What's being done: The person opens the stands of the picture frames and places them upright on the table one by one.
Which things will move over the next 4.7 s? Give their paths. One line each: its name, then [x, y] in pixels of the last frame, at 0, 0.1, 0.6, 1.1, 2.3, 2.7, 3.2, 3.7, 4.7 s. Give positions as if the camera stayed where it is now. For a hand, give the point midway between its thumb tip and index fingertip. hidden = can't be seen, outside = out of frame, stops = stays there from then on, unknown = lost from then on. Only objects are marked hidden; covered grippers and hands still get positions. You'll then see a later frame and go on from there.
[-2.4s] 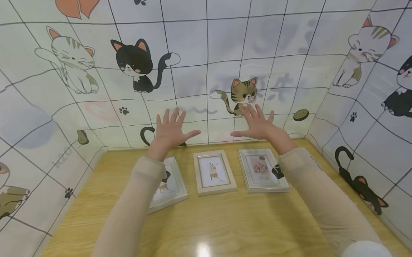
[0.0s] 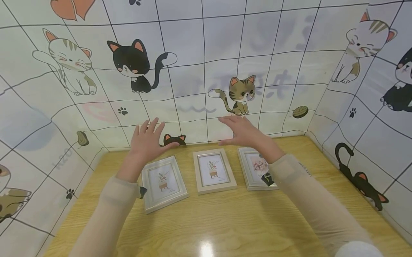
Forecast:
left hand: [173, 133] [172, 136] [167, 147] [162, 157] [153, 174] [152, 176] [147, 179] [147, 189] [148, 190]
right hand: [222, 131] [221, 132] [214, 139] [206, 149] [191, 168] [190, 171] [188, 174] stops

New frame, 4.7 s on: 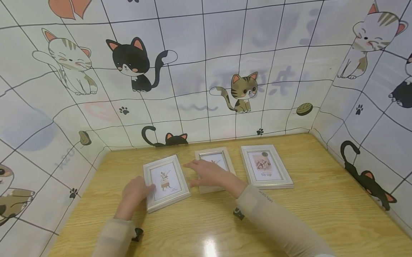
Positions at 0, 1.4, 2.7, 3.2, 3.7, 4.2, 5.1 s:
white picture frame with plant print: [166, 182] [168, 178] [172, 158] [176, 157] [177, 155] [176, 155] [180, 155]
left hand: [150, 189] [151, 183] [163, 171] [171, 176] [175, 177] [177, 176] [183, 177]
right hand: [188, 176] [189, 177] [183, 168] [179, 166] [176, 166] [175, 167] [179, 165]

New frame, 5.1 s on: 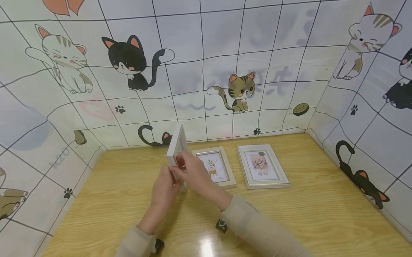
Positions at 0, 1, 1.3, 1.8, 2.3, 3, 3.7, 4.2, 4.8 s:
left hand: [180, 176] [178, 175] [177, 171] [181, 167] [182, 165] [182, 165] [178, 164] [176, 163] [175, 162]

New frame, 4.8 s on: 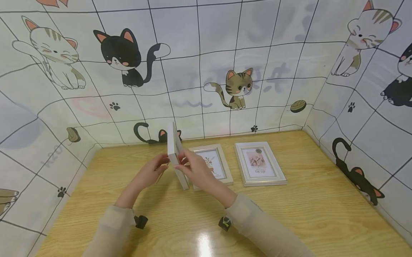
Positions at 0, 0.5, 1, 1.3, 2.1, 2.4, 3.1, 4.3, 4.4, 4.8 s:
white picture frame with plant print: [176, 155] [175, 155] [175, 155] [174, 155] [170, 155] [169, 156] stops
left hand: [171, 160] [171, 160] [171, 160] [171, 162] [167, 161] [166, 162] [163, 163] [154, 149] [155, 151] [156, 153]

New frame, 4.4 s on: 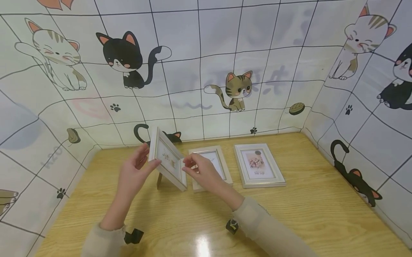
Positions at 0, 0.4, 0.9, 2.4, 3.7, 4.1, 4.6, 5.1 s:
white picture frame with plant print: [167, 158] [167, 158] [165, 159] [144, 154] [136, 162] stops
left hand: [156, 152] [157, 154] [152, 152] [117, 137] [113, 139] [111, 141] [113, 141] [109, 141]
right hand: [186, 166] [186, 166] [187, 166] [190, 167] [194, 166] [196, 165] [205, 161] [214, 156]

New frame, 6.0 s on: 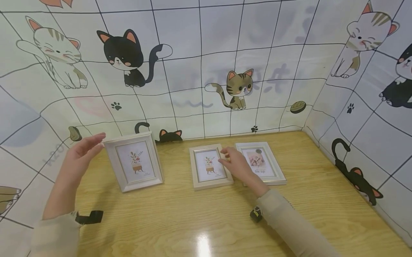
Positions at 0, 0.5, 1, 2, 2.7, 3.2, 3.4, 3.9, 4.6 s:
beige wooden picture frame with plant print: [210, 166] [210, 166] [210, 166] [210, 166] [209, 166] [210, 166] [208, 166] [205, 166] [200, 154]
left hand: [105, 140] [109, 144] [116, 150] [120, 156] [124, 158] [134, 160] [138, 160] [150, 160] [162, 161]
right hand: [222, 156] [223, 158] [224, 158] [226, 166] [227, 165] [226, 159] [225, 158] [222, 159] [218, 153]

